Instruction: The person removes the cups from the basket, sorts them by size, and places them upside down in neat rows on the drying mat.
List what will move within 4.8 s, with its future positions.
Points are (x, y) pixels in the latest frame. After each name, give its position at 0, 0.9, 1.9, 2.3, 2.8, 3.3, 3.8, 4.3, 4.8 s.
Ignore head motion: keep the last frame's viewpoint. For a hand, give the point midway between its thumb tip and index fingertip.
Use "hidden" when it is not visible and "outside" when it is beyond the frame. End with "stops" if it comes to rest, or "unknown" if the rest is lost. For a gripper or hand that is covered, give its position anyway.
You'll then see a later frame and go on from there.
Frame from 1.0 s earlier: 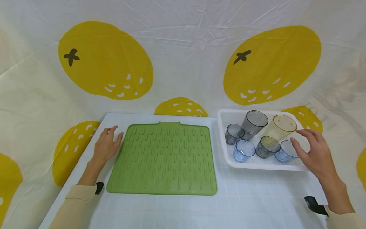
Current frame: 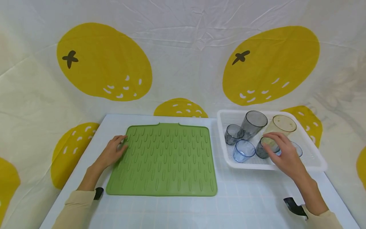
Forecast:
small clear blue cup: (244, 151) (244, 151) (243, 151) (246, 148) (249, 143) (249, 136) (243, 132) (232, 127) (221, 126)
left hand: (125, 141) (127, 145) (127, 145) (126, 145) (126, 145) (127, 145) (127, 145) (127, 142) (131, 135)
right hand: (266, 143) (246, 147) (242, 153) (243, 151) (245, 145) (243, 136) (237, 132) (227, 127) (215, 126)

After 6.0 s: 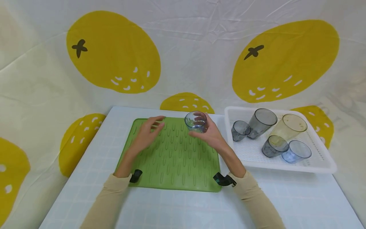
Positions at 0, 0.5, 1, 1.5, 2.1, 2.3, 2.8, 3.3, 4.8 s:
small clear blue cup: (196, 123) (185, 127) (180, 130) (182, 131) (180, 128) (180, 127) (179, 126) (177, 124) (163, 117)
left hand: (163, 121) (173, 119) (182, 125) (177, 125) (172, 128) (171, 128) (171, 133) (166, 131) (133, 132)
right hand: (191, 123) (180, 127) (177, 133) (178, 134) (179, 128) (178, 126) (175, 124) (172, 123) (159, 115)

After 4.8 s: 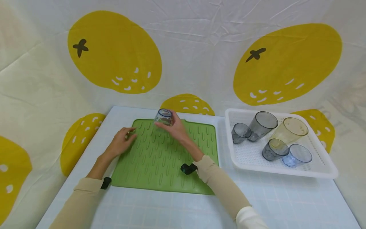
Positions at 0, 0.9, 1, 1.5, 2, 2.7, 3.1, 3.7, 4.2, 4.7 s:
small clear blue cup: (164, 118) (153, 119) (152, 120) (149, 123) (146, 125) (148, 125) (144, 125) stops
right hand: (160, 116) (150, 117) (149, 118) (144, 121) (141, 123) (143, 124) (140, 124) (140, 125) (143, 128) (149, 132)

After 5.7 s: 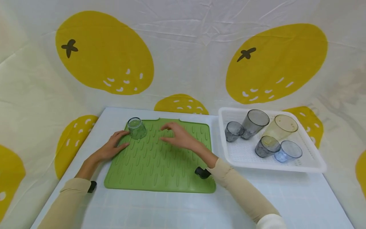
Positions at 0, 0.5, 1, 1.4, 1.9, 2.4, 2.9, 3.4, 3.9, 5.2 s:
small clear gray cup: (233, 132) (233, 132) (233, 132) (233, 132) (233, 132) (232, 131) (233, 135) (235, 142) stops
right hand: (159, 135) (175, 132) (195, 126) (211, 120) (227, 120) (231, 128) (233, 134) (235, 143) (233, 143) (233, 139)

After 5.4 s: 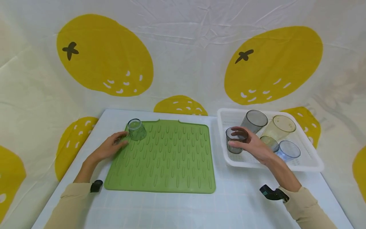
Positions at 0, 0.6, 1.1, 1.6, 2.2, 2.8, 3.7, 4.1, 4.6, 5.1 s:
small clear gray cup: (236, 139) (236, 129) (224, 125) (213, 125) (199, 127) (187, 131) (180, 133) (181, 133) (183, 132) (183, 130)
left hand: (125, 138) (123, 129) (134, 125) (146, 123) (165, 123) (180, 125) (180, 126) (176, 127) (175, 132) (173, 136)
right hand: (232, 137) (232, 126) (220, 122) (209, 123) (194, 126) (180, 131) (176, 136) (180, 135) (183, 129) (180, 127)

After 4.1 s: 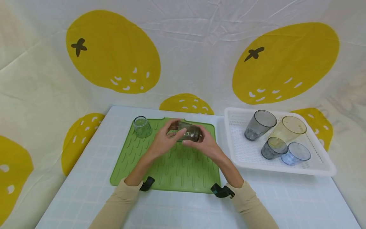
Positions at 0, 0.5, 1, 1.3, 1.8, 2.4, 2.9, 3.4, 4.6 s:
small clear gray cup: (188, 132) (189, 131) (189, 129) (188, 128) (186, 124) (180, 120) (174, 121) (170, 122) (163, 126)
left hand: (182, 125) (181, 130) (179, 134) (173, 134) (160, 135) (145, 138) (135, 140) (131, 141) (129, 144)
right hand: (186, 134) (190, 128) (186, 126) (185, 125) (183, 121) (177, 117) (171, 118) (167, 119) (158, 124)

